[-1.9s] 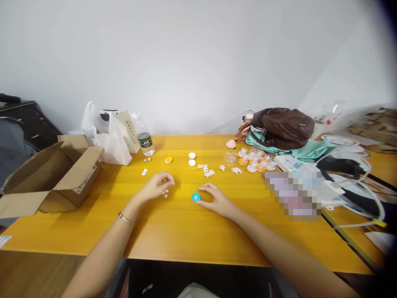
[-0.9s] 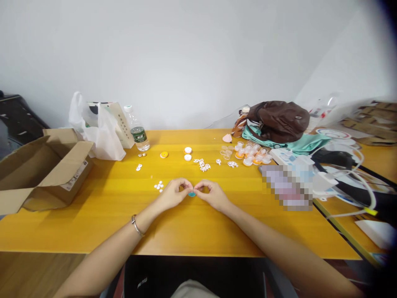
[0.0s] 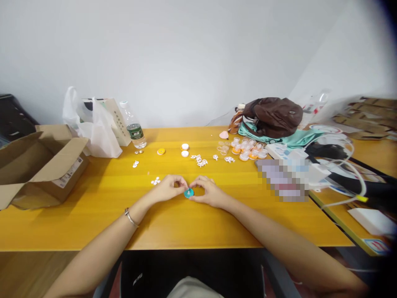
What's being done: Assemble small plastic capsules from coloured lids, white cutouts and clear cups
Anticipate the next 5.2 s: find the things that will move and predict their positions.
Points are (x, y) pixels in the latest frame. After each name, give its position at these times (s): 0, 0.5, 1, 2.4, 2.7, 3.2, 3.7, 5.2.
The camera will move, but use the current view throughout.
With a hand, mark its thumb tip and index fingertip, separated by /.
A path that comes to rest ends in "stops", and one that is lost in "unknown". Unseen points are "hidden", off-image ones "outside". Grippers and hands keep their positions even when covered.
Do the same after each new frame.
teal round lid: (189, 194) (190, 203) (189, 201) (193, 212) (195, 213) (195, 211) stops
left hand: (186, 188)/(188, 190) (187, 200)/(188, 202) (187, 194)/(188, 197) (189, 218)/(193, 212) (189, 218)/(195, 210) (188, 220)/(197, 210) (188, 218)/(196, 211) (177, 210)/(184, 202)
right hand: (191, 198)/(190, 189) (193, 209)/(190, 198) (193, 207)/(190, 196) (197, 219)/(194, 210) (197, 219)/(193, 210) (197, 218)/(194, 209) (197, 219)/(193, 211) (197, 216)/(193, 212)

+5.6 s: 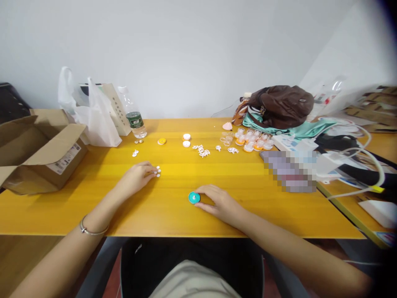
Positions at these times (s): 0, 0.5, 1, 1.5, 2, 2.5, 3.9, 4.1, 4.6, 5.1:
small white disc: hidden hidden hidden hidden hidden (155, 171) (196, 197) stops
left hand: (156, 173)/(159, 172) (163, 175)/(166, 175) (192, 195)/(193, 197) (191, 195)/(191, 195) (162, 168)/(162, 168) (154, 172)/(154, 171) (193, 203)/(195, 194) stops
right hand: (198, 204)/(195, 195) (198, 204)/(194, 196) (198, 204)/(194, 195) (198, 204)/(194, 195) (198, 204)/(195, 196) (197, 205)/(194, 194) (202, 199)/(197, 201) (203, 202)/(197, 201) (202, 203)/(197, 203) (202, 195)/(198, 187)

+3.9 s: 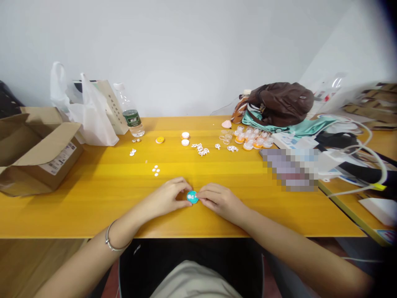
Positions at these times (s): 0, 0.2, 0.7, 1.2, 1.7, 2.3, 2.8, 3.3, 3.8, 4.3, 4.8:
teal round lid: (192, 197) (193, 198) (192, 198) (194, 198) (190, 183) (190, 183) (192, 178) (192, 175) (196, 172) (198, 171) (199, 171)
white round lid: (185, 142) (185, 142) (185, 142) (185, 142) (185, 142) (185, 142) (185, 142) (185, 142) (186, 142) (185, 146) (189, 165)
small white disc: (190, 197) (190, 198) (189, 198) (190, 197) (188, 182) hidden hidden hidden hidden hidden hidden
small white disc: (195, 197) (196, 198) (195, 198) (197, 198) (193, 183) hidden hidden hidden hidden hidden hidden
left hand: (192, 202)/(194, 194) (192, 202)/(194, 195) (191, 202)/(194, 195) (191, 202)/(196, 194) (188, 189)/(194, 177) (188, 178)/(189, 177) (194, 172)/(192, 170) (192, 171)/(186, 168) (185, 144)/(188, 142) (186, 147)/(184, 149) (184, 164)/(190, 157)
right hand: (201, 198)/(197, 200) (202, 201)/(196, 201) (201, 202)/(197, 203) (201, 195)/(197, 187) (193, 190)/(192, 175) (194, 183)/(193, 178) (197, 177)/(198, 173) (194, 180)/(193, 169) (197, 177)/(196, 167) (199, 179)/(199, 165) (198, 177)/(199, 166)

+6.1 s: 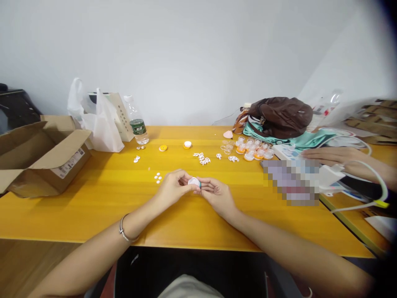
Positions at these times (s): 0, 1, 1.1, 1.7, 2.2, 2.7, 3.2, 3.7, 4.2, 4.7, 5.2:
white round lid: (194, 183) (188, 187) (188, 189) (189, 193) stops
white patterned cutout: (219, 156) (219, 156) (219, 156) (217, 161) (210, 166) (201, 179) (191, 181) (196, 179) (194, 176) (193, 184) (193, 183)
white patterned cutout: hidden hidden hidden hidden hidden hidden (185, 175) (181, 173) (184, 172) (188, 183) (189, 182)
white patterned cutout: hidden hidden hidden hidden hidden hidden (181, 173) (182, 180) (169, 192) stops
left hand: (198, 187)/(191, 184) (190, 194)/(192, 188) (190, 195)/(193, 189) (192, 199)/(195, 191) (192, 172)/(194, 169) (203, 164)/(203, 168) (181, 172)/(180, 173) (183, 177)/(186, 171) (187, 177)/(187, 170) (193, 193)/(192, 180) (192, 190)/(192, 181)
right hand: (196, 190)/(196, 181) (203, 180)/(202, 175) (212, 167)/(212, 166) (219, 165)/(216, 163) (214, 165)/(212, 163) (204, 176)/(201, 175) (196, 180)/(193, 176) (199, 178)/(197, 175) (199, 180)/(199, 174) (196, 188)/(197, 183) (196, 188)/(197, 183)

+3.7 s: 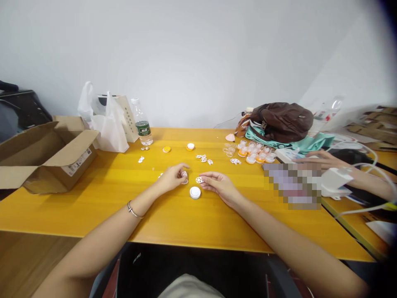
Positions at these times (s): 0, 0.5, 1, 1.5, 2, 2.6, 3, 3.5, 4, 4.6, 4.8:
white patterned cutout: (184, 174) (188, 173) (193, 183) (193, 182) (193, 183) (196, 179) (196, 182) (195, 182) (194, 179) (196, 186) (195, 185)
white patterned cutout: (185, 180) (174, 191) (174, 191) (174, 191) (174, 191) (174, 191) (174, 191) (174, 191) (175, 191) hidden hidden
left hand: (186, 177)/(189, 172) (191, 177)/(191, 171) (197, 192)/(196, 180) (196, 189)/(196, 181) (195, 190)/(198, 184) (197, 182)/(198, 178) (196, 181)/(196, 179) (193, 181)/(195, 179) (176, 192)/(177, 192) (189, 186)/(198, 184) (185, 184)/(196, 183)
right hand: (202, 178)/(200, 176) (203, 180)/(202, 175) (200, 187)/(201, 183) (200, 188)/(201, 183) (199, 188)/(200, 185) (198, 186)/(199, 186) (200, 184)/(200, 186) (202, 183)/(200, 181) stops

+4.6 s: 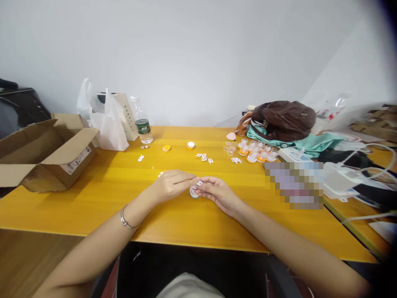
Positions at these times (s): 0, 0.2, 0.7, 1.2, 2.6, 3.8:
left hand: (189, 185)/(199, 183) (185, 183)/(196, 182) (188, 187)/(197, 184) (191, 187)/(198, 183) (197, 180)/(196, 178) (197, 189)/(199, 189)
right hand: (200, 186)/(198, 182) (201, 185)/(199, 180) (201, 184)/(200, 181) (200, 185)/(199, 180) (197, 183)/(197, 179) (194, 197)/(193, 188)

